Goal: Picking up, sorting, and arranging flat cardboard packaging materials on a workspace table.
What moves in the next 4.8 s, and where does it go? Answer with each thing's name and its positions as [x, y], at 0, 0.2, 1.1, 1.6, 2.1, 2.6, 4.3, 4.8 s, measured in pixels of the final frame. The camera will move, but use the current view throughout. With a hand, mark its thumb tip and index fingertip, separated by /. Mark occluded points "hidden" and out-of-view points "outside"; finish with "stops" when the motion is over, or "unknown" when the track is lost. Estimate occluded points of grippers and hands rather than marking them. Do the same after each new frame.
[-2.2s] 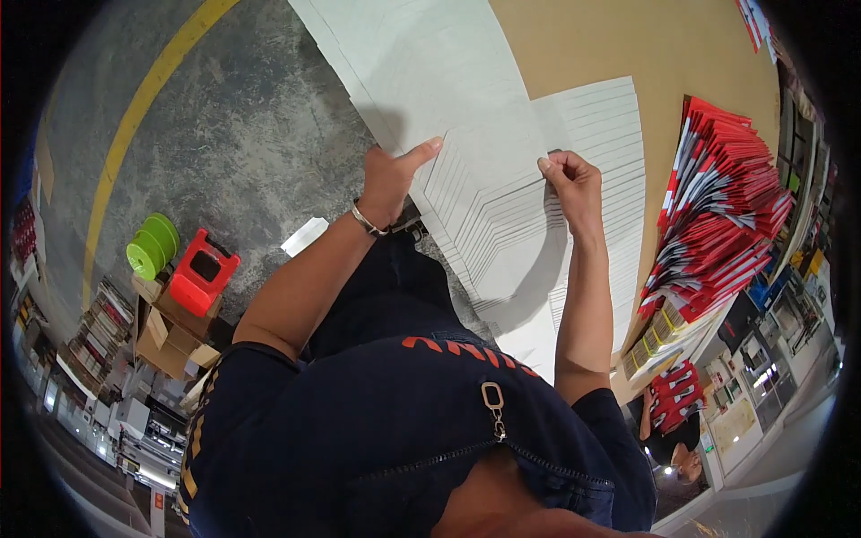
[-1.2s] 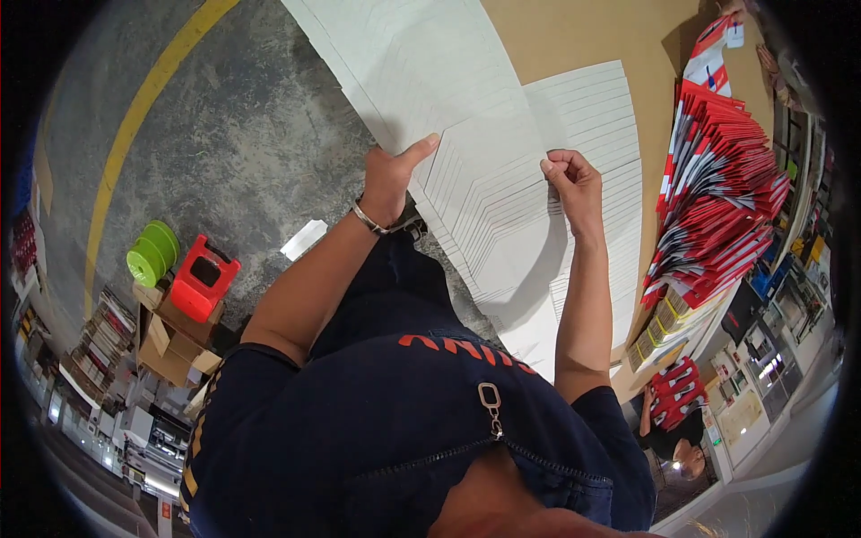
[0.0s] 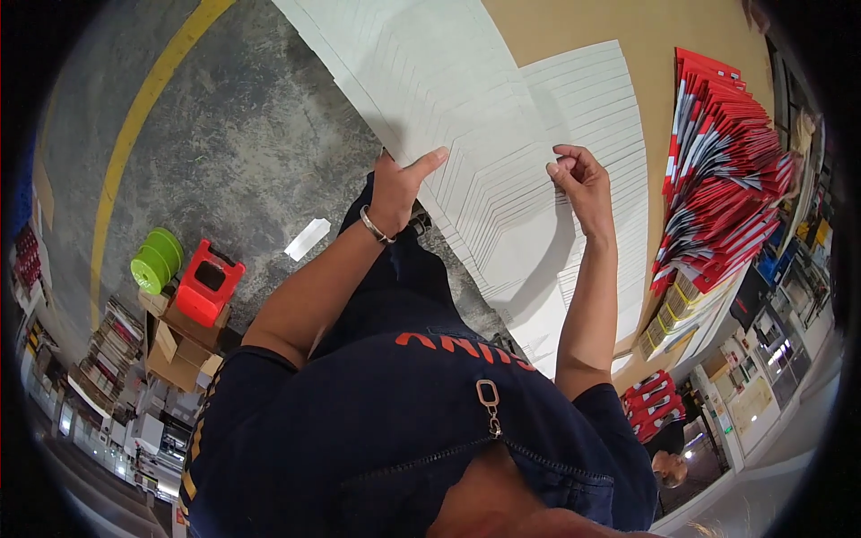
fanned stack of white cardboard blanks: [464, 134] [469, 138] [474, 148] [477, 153] [482, 159] [480, 158] [491, 168] [492, 169]
left hand: [444, 155]/[435, 137] [451, 171]/[442, 155] [457, 176]/[447, 153] [464, 181]/[455, 163] [463, 191]/[452, 169] [463, 191]/[451, 170] [471, 199]/[464, 179] [470, 200]/[465, 179]
right hand: [550, 167]/[554, 153] [554, 175]/[560, 159] [555, 183]/[561, 172] [558, 188]/[566, 174] [565, 201]/[570, 187] [560, 198]/[567, 188] [566, 210]/[573, 197] [568, 211]/[576, 196]

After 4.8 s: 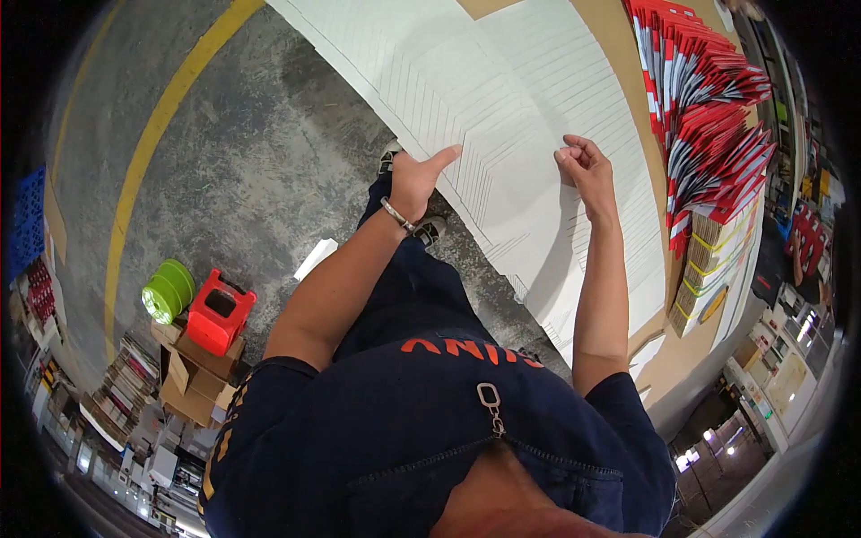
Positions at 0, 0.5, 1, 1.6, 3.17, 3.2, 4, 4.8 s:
fanned stack of white cardboard blanks: [474, 124] [477, 127] [480, 132] [485, 135] [492, 145] [492, 145] [495, 153] [500, 158]
left hand: [456, 153]/[449, 138] [460, 158]/[454, 143] [465, 165]/[456, 148] [475, 177]/[466, 158] [481, 190]/[469, 170] [481, 190]/[469, 170] [486, 200]/[477, 182] [490, 204]/[483, 187]
right hand: [559, 155]/[564, 142] [561, 161]/[566, 147] [563, 171]/[568, 159] [565, 175]/[571, 159] [570, 189]/[578, 169] [570, 190]/[577, 170] [572, 200]/[579, 178] [575, 207]/[583, 182]

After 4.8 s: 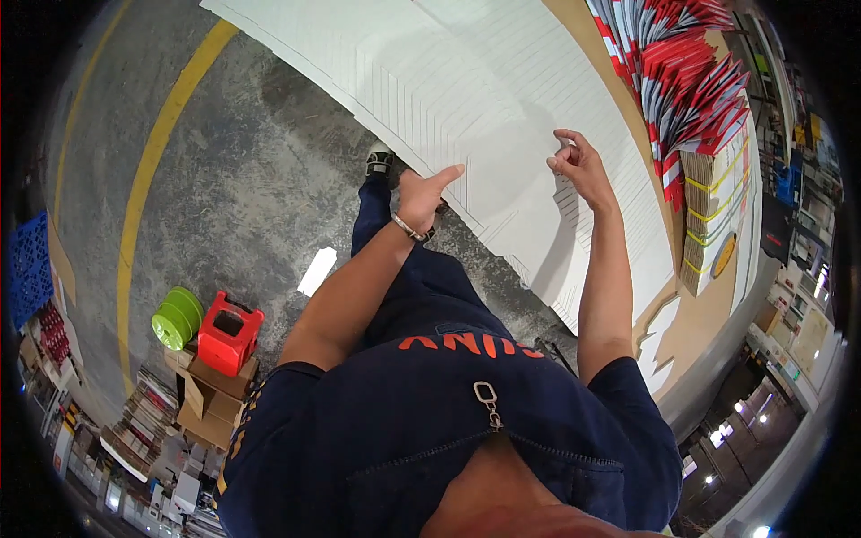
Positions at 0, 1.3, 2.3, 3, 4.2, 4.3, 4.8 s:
fanned stack of white cardboard blanks: [464, 125] [489, 151] [491, 165] [472, 129] [438, 105] [436, 106] [428, 92]
left hand: [460, 170]/[453, 157] [417, 190]/[401, 185] [493, 106]/[509, 87] [448, 38]/[444, 27] [415, 36]/[417, 27] [420, 36]/[421, 28] [375, 2]/outside
right hand: [551, 162]/[556, 137] [558, 188]/[573, 161] [399, 221]/[416, 199] [341, 185]/[366, 166] [326, 120]/[341, 125] [331, 124]/[344, 130] [302, 109]/[321, 108]

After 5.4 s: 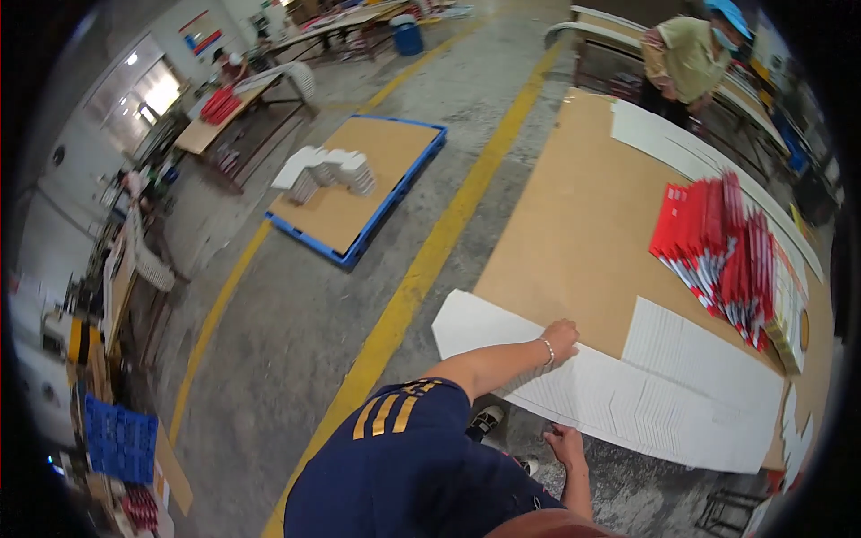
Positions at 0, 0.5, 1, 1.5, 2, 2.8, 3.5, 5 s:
fanned stack of white cardboard blanks: [599, 395] [585, 389] [577, 385] [574, 390] [585, 390] [617, 406] [597, 399] [618, 398]
left hand: [573, 350]/[567, 343] [557, 343]/[553, 331] [537, 329]/[533, 317] [528, 322]/[523, 312] [504, 312]/[500, 308] [609, 370]/[605, 360] [501, 319]/[496, 310] [514, 407]/[504, 411]
right hand: [543, 437]/[550, 426] [534, 434]/[539, 422] [525, 429]/[530, 416] [517, 431]/[520, 416] [501, 422]/[505, 408] [566, 454]/[568, 438] [480, 431]/[477, 409] [614, 476]/[606, 479]

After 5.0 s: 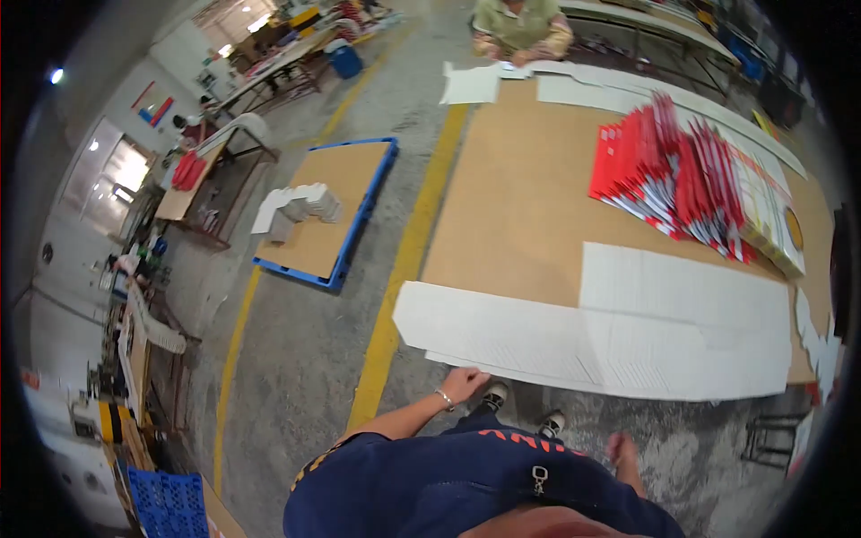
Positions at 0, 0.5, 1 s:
left hand: [487, 377]/[481, 384] [517, 375]/[521, 382] [527, 363]/[532, 363]
right hand: [624, 431]/[615, 435] [707, 395]/[693, 395] [709, 390]/[702, 390]

